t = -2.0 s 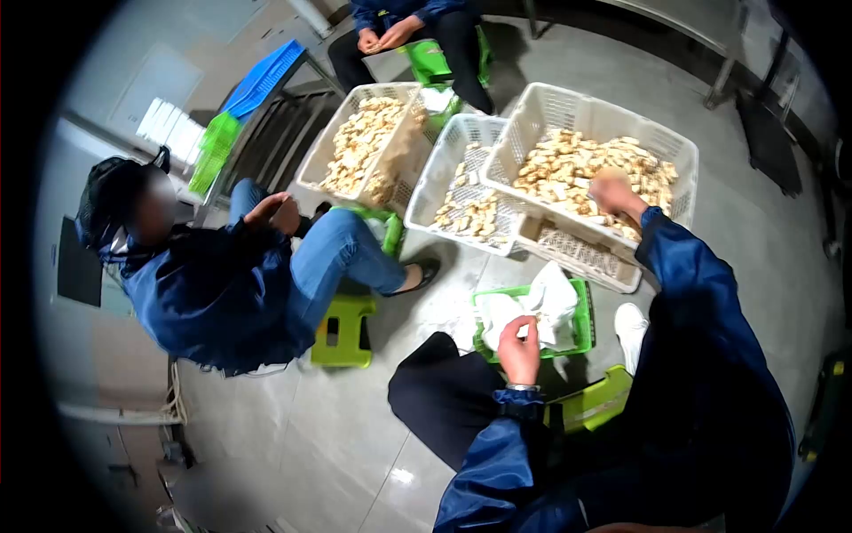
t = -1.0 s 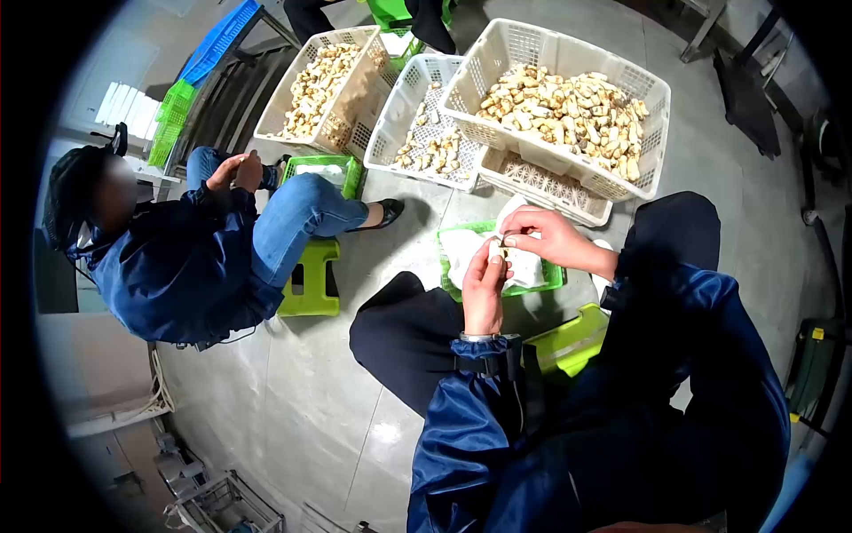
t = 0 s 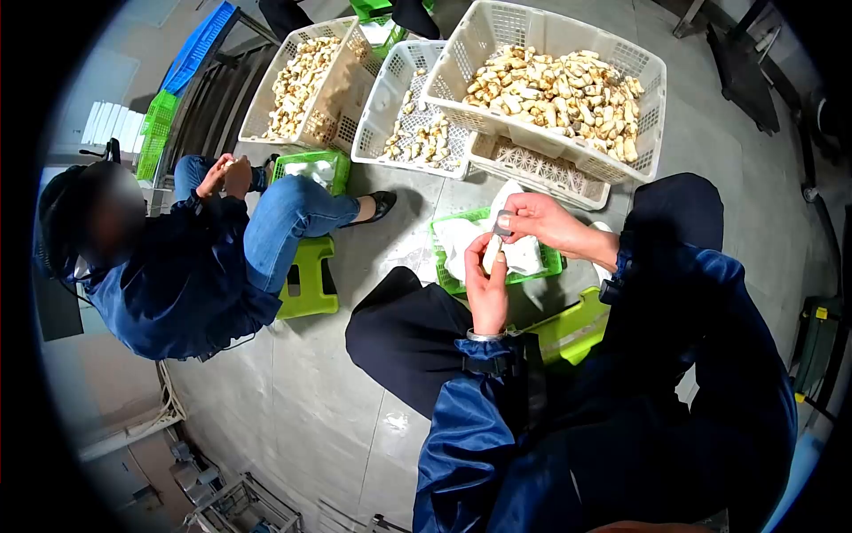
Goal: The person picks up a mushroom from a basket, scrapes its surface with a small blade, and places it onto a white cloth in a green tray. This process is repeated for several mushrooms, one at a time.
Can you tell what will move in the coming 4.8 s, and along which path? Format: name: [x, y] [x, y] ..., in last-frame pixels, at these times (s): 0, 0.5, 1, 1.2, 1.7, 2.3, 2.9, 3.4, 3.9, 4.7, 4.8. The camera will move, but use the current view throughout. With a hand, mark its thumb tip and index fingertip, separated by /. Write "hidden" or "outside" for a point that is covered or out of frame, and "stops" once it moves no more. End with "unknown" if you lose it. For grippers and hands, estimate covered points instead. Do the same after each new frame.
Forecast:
small metal blade: [503, 224] [502, 231] [502, 226] [502, 231] [499, 226] [494, 234] [495, 225] [504, 235] [501, 248] [503, 238] [498, 241]
pale mushroom: [491, 252] [490, 255] [493, 252] [494, 253] [488, 252] [483, 255] [483, 253] [485, 260] [509, 272] [493, 267] [494, 267]
left hand: [499, 250]/[490, 233] [496, 249]/[487, 238] [500, 248]/[496, 237] [502, 249]/[495, 239] [494, 245]/[486, 234] [498, 249]/[476, 236] [492, 249]/[475, 241] [490, 251]/[481, 245] [501, 251]/[517, 255] [480, 255]/[485, 248] [481, 257]/[484, 250]
right hand: [500, 219]/[507, 226] [500, 226]/[505, 232] [502, 224]/[505, 228] [500, 225]/[504, 228] [498, 223]/[504, 229] [496, 227]/[500, 232] [497, 215]/[500, 225] [503, 234]/[516, 233] [496, 239]/[506, 248] stops

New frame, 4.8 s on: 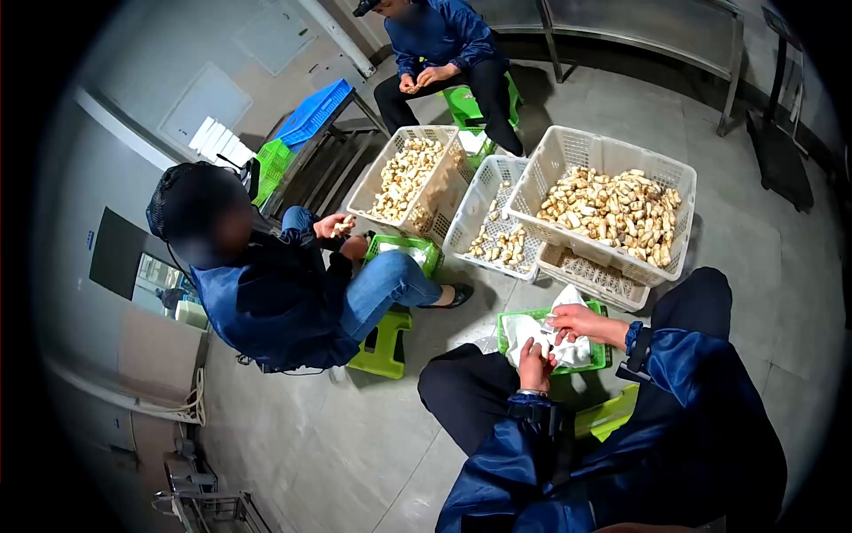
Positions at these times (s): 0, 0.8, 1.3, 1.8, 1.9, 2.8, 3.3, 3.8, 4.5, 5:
small metal blade: [549, 324] [517, 259] hidden hidden hidden [559, 317] stops
left hand: [535, 339]/[539, 335] [542, 336]/[548, 344] [541, 334]/[550, 342] [559, 336]/[562, 337] [561, 334]/[563, 335] [544, 331]/[544, 316] [546, 328]/[549, 319] [554, 335]/[545, 322] stops
right hand: [550, 317]/[553, 325] [515, 256]/[516, 253] [626, 193]/[629, 198] [595, 221]/[602, 222] [598, 214]/[604, 216] [559, 313]/[563, 314] stops

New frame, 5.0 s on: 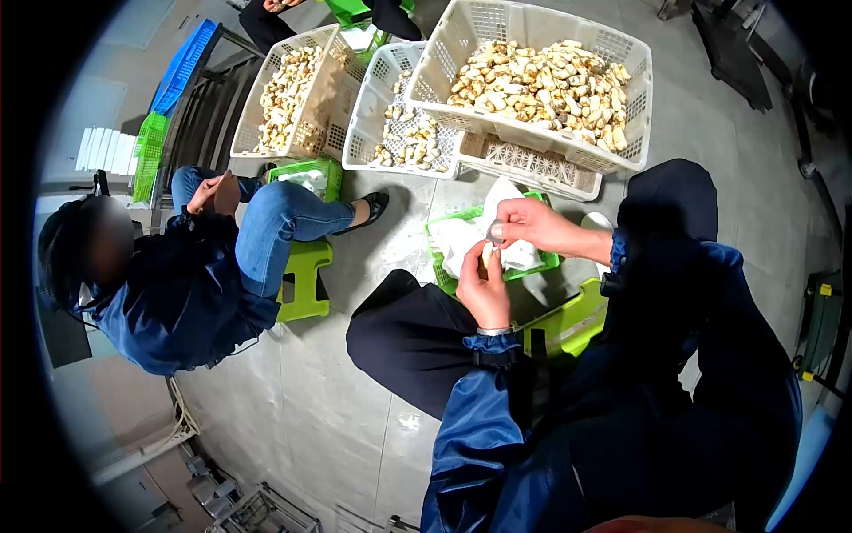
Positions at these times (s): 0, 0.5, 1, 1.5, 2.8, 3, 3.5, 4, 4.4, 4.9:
small metal blade: [495, 233] [490, 237] [425, 163] hidden hidden hidden hidden [492, 248] [493, 248] [493, 234]
tan mushroom: hidden hidden hidden hidden [486, 257] [484, 260] [479, 236] [477, 252] [487, 255] [490, 255]
left hand: [495, 247]/[483, 240] [488, 254]/[473, 242] [479, 252]/[456, 243] [514, 246]/[514, 239] [507, 270]/[505, 268] [497, 265]/[493, 262] [483, 258]/[474, 252] [472, 249]/[478, 234] [489, 254]/[491, 238] [492, 254]/[491, 237]
right hand: [494, 229]/[501, 232] [491, 232]/[498, 237] [431, 154]/[435, 160] [583, 121]/[586, 118] [480, 251]/[489, 252] [477, 259]/[486, 257] [473, 234]/[476, 235] [493, 242]/[500, 242] [498, 242]/[502, 241] [496, 233]/[498, 234]

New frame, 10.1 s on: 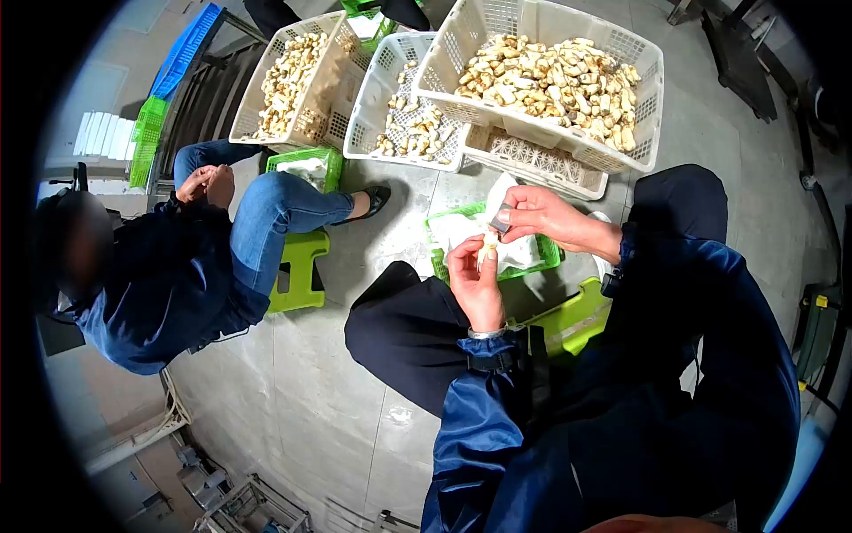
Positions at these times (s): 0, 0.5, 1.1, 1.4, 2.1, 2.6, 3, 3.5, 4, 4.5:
small metal blade: [501, 221] [500, 224] [489, 230] [461, 236] [481, 182] [466, 183] [455, 183] [442, 184] [483, 227] hidden
tan mushroom: [487, 248] [486, 246] [475, 254] [465, 256] hidden hidden hidden [429, 175] hidden hidden
left hand: [494, 247]/[479, 241] [487, 247]/[476, 237] [460, 251]/[470, 242] [465, 248]/[464, 247] [494, 248]/[497, 242] [513, 247]/[510, 241] [509, 239]/[503, 230] [511, 241]/[508, 233] [503, 247]/[492, 240] [507, 252]/[504, 249]
right hand: [502, 212]/[506, 219] [501, 218]/[509, 222] [493, 224]/[496, 232] [464, 228]/[468, 235] [480, 176]/[483, 180] [479, 239]/[483, 237] [479, 247]/[478, 247] [444, 182]/[448, 186] [480, 226]/[493, 224] [507, 249]/[515, 254]

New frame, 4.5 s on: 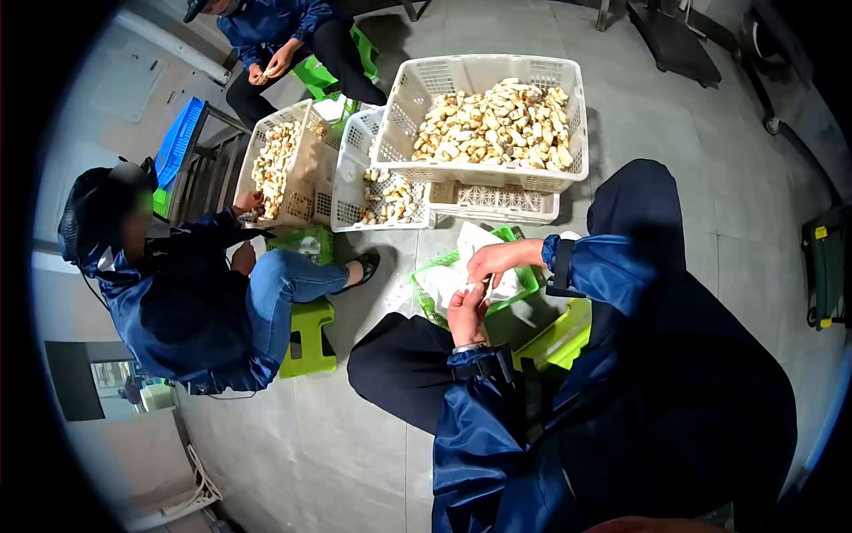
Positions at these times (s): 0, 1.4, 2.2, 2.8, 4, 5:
left hand: [474, 282]/[472, 280] [441, 274]/[459, 259] [450, 270]/[459, 258] [454, 269]/[456, 256] [456, 271]/[449, 259] [452, 272]/[445, 260]
right hand: [470, 277]/[479, 281] [454, 248]/[466, 250] [455, 245]/[460, 250] [451, 239]/[457, 244] [453, 249]/[459, 253] [450, 248]/[458, 252]

